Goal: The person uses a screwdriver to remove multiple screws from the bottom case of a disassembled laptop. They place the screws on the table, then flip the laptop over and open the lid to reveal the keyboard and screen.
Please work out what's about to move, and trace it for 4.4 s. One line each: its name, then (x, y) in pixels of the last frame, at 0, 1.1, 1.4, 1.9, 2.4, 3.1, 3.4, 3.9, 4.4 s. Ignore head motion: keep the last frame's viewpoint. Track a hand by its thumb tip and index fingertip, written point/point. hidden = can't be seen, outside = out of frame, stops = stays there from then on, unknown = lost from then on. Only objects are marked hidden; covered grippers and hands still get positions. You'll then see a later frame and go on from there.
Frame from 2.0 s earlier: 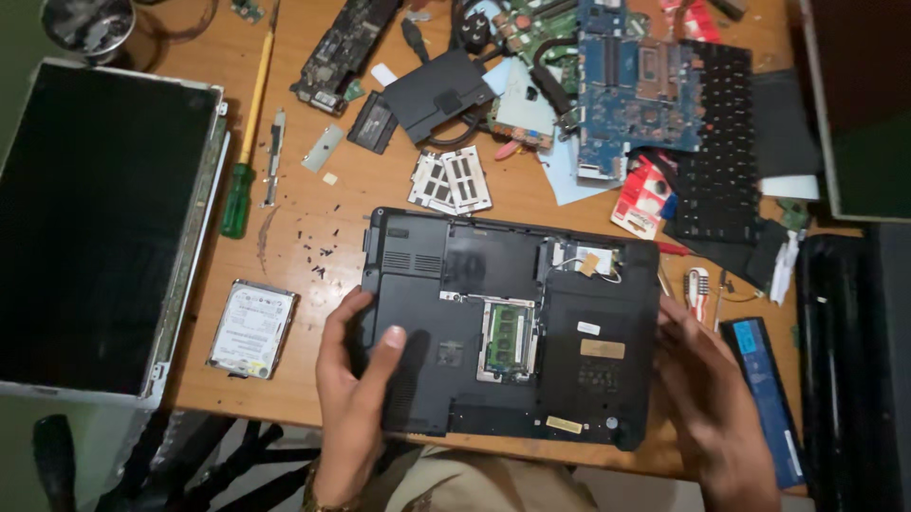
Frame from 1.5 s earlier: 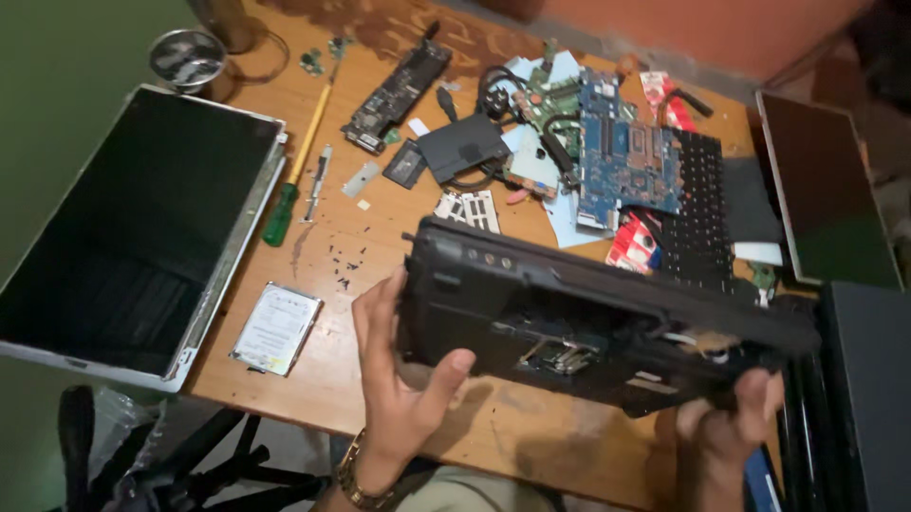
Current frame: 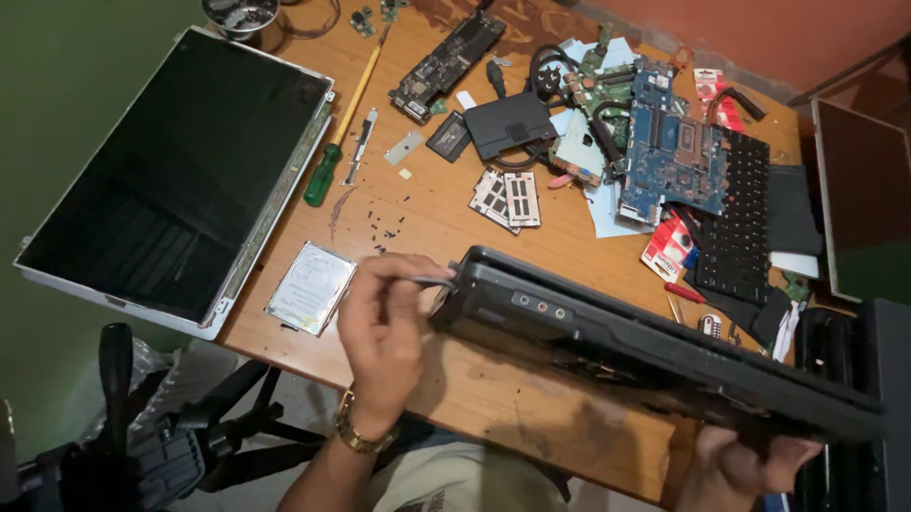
black laptop: (648, 356) (644, 356) (644, 356) (656, 352) (649, 362) (611, 347) (615, 350) (606, 347) (571, 402)
small black plastic card insert: (431, 280) (317, 264) stops
left hand: (408, 278)/(414, 269) (411, 270)/(414, 248) (459, 257)/(458, 253) (469, 303)/(458, 270) (497, 339)/(469, 298) (578, 340)/(586, 311) (575, 339)/(593, 315) (557, 348)/(582, 320) (528, 418)/(529, 427)

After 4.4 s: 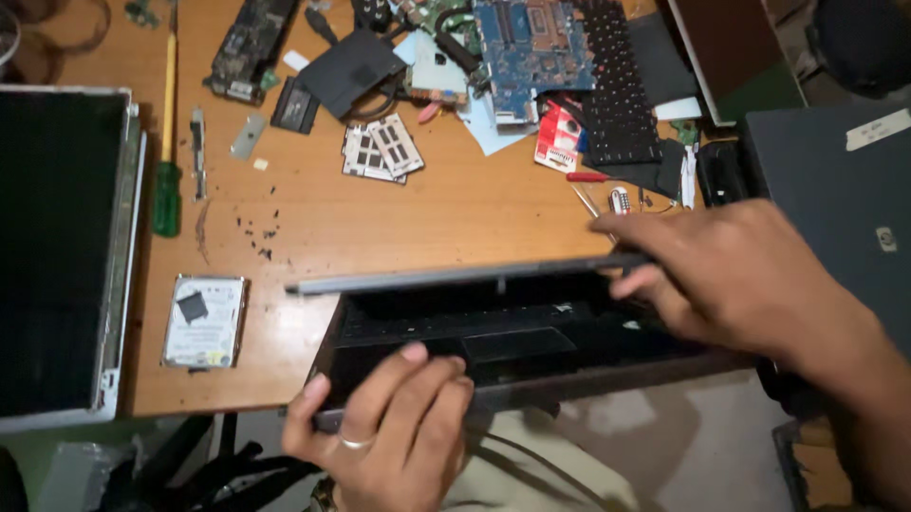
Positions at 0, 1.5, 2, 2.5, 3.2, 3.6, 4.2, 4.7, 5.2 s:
black laptop: (505, 338) (446, 299) (473, 294) (457, 307) (450, 301) (450, 301) (453, 316) stops
left hand: (451, 385)/(454, 394) (422, 497)/(404, 486) (337, 380)/(312, 362) (347, 346)/(313, 316) (405, 376)/(366, 324) (413, 374)/(373, 331) (337, 401)/(297, 362) (297, 448)/(274, 433) (292, 450)/(290, 446)

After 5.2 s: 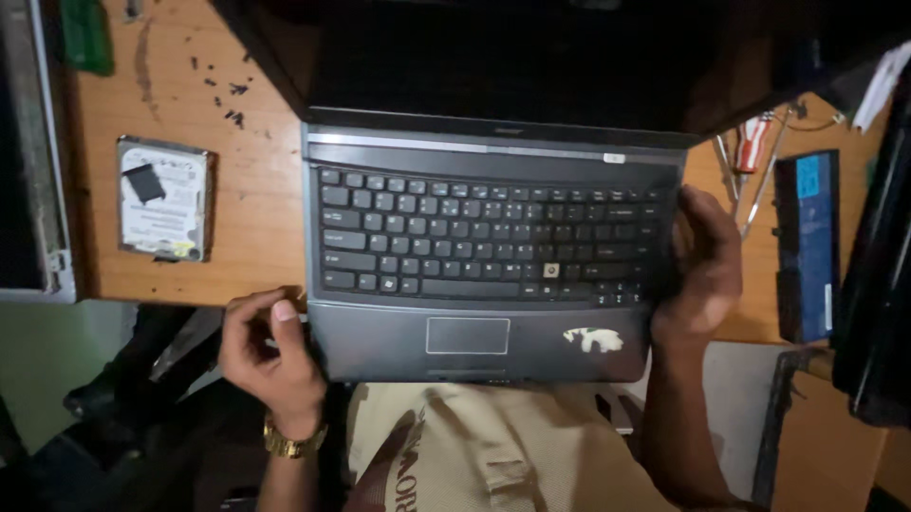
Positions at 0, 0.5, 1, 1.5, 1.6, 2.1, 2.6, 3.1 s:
black laptop: (495, 178) (497, 188) (491, 198) (499, 171) (497, 160) (501, 150) (511, 136) (505, 150)
left hand: (279, 302)/(278, 296) (279, 302)/(284, 297) (274, 301)/(280, 298) (318, 269)/(299, 257) (329, 264)/(302, 243) (352, 263)/(320, 229) (333, 145)/(295, 101) (304, 224)/(247, 176)
right hand: (720, 277)/(697, 201) (741, 265)/(705, 207) (690, 294)/(697, 200) (771, 197)/(802, 147) (828, 148)/(852, 98) (896, 6)/(860, 4) outside outside

